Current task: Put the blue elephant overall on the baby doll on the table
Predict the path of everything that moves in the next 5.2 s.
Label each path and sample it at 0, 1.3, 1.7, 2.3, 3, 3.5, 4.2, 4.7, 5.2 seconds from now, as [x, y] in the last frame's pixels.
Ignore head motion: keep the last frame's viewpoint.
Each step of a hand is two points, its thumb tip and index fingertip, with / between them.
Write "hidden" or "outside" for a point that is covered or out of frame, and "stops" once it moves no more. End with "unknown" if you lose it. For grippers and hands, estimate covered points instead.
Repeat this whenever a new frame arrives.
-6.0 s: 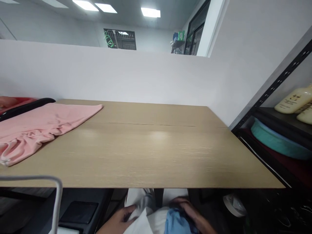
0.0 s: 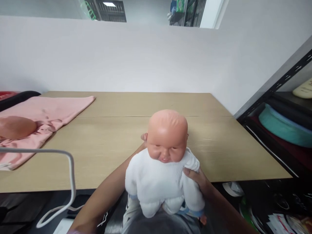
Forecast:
baby doll in white outfit: [163, 185] [161, 141] [159, 134] [159, 133] [159, 133] [159, 133] [159, 131] stops

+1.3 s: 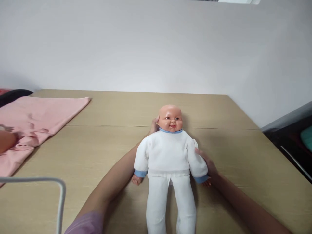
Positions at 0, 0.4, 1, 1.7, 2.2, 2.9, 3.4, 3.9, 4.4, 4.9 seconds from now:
baby doll in white outfit: [168, 164] [165, 153] [165, 152] [165, 151] [165, 151] [166, 149] stops
left hand: [158, 114]/[170, 113] [158, 108]/[167, 112] [159, 108]/[169, 113] [159, 108]/[170, 113] [160, 107]/[169, 111] [161, 107]/[170, 112] [161, 107]/[169, 111] [161, 107]/[168, 109] [160, 107]/[164, 107] [161, 108]/[164, 108]

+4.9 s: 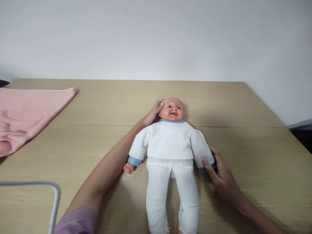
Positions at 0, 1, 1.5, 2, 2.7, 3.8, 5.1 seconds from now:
left hand: [164, 102]/[167, 101] [141, 114]/[145, 113] outside outside/[178, 212] outside outside outside
right hand: [203, 159]/[204, 147] [233, 190]/[226, 184] outside unknown

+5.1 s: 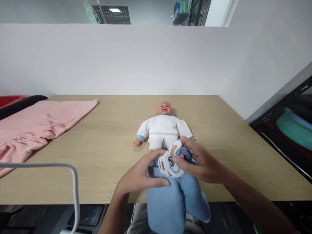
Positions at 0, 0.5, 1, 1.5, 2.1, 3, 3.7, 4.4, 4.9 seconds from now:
blue elephant overall: [175, 187] [166, 178] [168, 173] [167, 172] [168, 172] [171, 172] [164, 172] [166, 174] [167, 175]
left hand: [169, 184]/[170, 157] [162, 155]/[163, 151] [159, 160]/[159, 162] [155, 167]/[149, 171] [153, 156]/[158, 159] [158, 167]/[166, 165] [163, 182]/[155, 160] [155, 175]/[155, 173] [155, 178]/[156, 171]
right hand: [171, 159]/[182, 158] [170, 173]/[167, 162] [164, 162]/[163, 161] [169, 168]/[162, 154] [184, 203]/[169, 180] [183, 185]/[165, 169] [166, 200]/[155, 167] [165, 195]/[155, 173] [167, 174]/[163, 170]

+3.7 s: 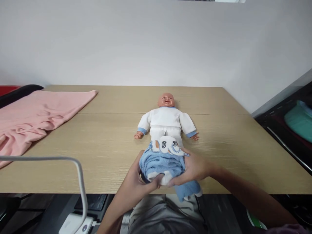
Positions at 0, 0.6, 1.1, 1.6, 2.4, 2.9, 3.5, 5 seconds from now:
blue elephant overall: [167, 165] [168, 167] [169, 168] [168, 166] [164, 169] [164, 172] [165, 173] [169, 160]
left hand: [165, 176]/[157, 153] [157, 168]/[157, 166] [157, 170]/[158, 164] [157, 164]/[158, 160] [156, 169]/[153, 166] [159, 175]/[158, 169] [157, 175]/[156, 171] [147, 154]/[149, 144]
right hand: [169, 193]/[158, 160] [168, 189]/[157, 167] [169, 167]/[165, 163] [168, 163]/[166, 161] [163, 168]/[165, 167] [165, 172]/[163, 167] [165, 171]/[166, 164] [172, 159]/[170, 148]

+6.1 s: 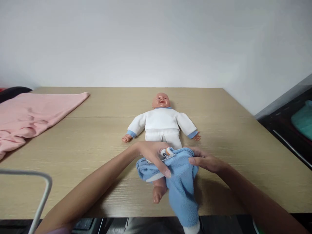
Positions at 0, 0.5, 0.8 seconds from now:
left hand: [167, 182]/[165, 169] [176, 174]/[180, 169] [173, 179]/[170, 175]
right hand: [187, 162]/[179, 161] [194, 181]/[187, 177] [188, 167]/[179, 165]

